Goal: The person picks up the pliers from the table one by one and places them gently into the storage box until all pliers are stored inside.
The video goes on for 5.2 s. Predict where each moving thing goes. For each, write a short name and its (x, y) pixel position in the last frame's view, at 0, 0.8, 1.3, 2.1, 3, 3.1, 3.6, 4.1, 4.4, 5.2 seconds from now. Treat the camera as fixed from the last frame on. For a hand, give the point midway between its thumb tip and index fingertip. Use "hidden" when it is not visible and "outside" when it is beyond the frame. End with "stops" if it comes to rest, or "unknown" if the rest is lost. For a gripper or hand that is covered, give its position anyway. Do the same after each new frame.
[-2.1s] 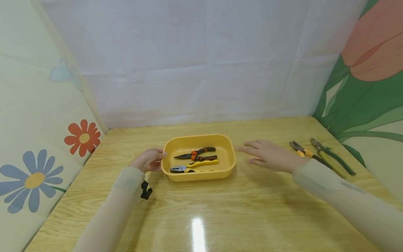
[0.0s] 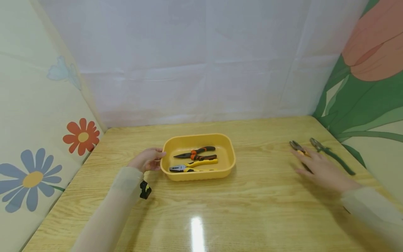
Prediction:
black and orange combination pliers: (303, 152) (303, 152) (304, 153) (302, 152) (298, 148) (297, 145) (290, 144) (279, 143) (271, 143) (251, 146)
right hand: (297, 159) (300, 161) (302, 161) (306, 160) (303, 151) (302, 150) (296, 149) (287, 150) (277, 148) (264, 152)

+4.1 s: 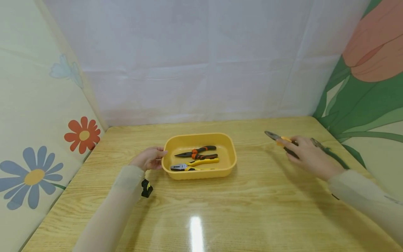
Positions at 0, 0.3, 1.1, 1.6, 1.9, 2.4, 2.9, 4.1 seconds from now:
black and orange combination pliers: (283, 141) (277, 141) (262, 143) (255, 144) (250, 144) (244, 145) (239, 146) (220, 151)
right hand: (288, 149) (278, 147) (265, 151) (258, 153) (255, 153) (248, 154) (243, 154) (225, 159)

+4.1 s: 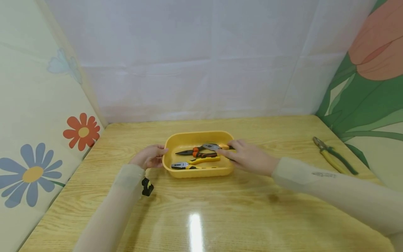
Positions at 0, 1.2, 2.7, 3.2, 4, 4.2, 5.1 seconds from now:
black and orange combination pliers: (222, 149) (205, 150) (199, 159) stops
right hand: (227, 157) (208, 157) (199, 164) (205, 165) (230, 158) (239, 159) (263, 163)

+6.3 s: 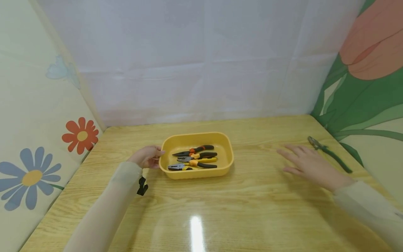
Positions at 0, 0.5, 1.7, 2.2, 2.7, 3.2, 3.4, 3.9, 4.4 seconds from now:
right hand: (285, 161) (295, 159) (309, 155) (311, 152) (311, 152) (318, 153) (320, 152) (320, 152) (324, 152)

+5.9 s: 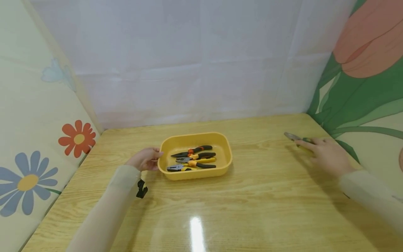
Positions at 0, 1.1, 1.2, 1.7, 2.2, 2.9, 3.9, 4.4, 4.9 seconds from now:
green and yellow pliers: (304, 141) (281, 141) (279, 140) (268, 140) (257, 140) (243, 142) (223, 147) (218, 148) (210, 146)
right hand: (310, 150) (287, 149) (285, 149) (274, 149) (264, 149) (250, 150) (230, 155) (223, 156) (215, 155)

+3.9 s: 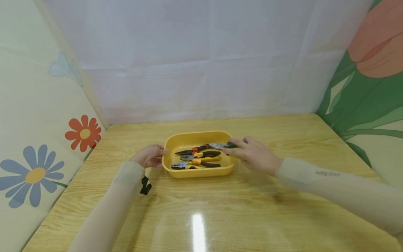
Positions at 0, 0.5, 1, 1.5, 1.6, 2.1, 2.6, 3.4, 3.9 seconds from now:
green and yellow pliers: (229, 147) (224, 148) (216, 145) (212, 146) (211, 146) (208, 146) (206, 146) (203, 149) (201, 149)
right hand: (235, 155) (228, 155) (220, 154) (216, 153) (215, 153) (211, 154) (209, 154) stops

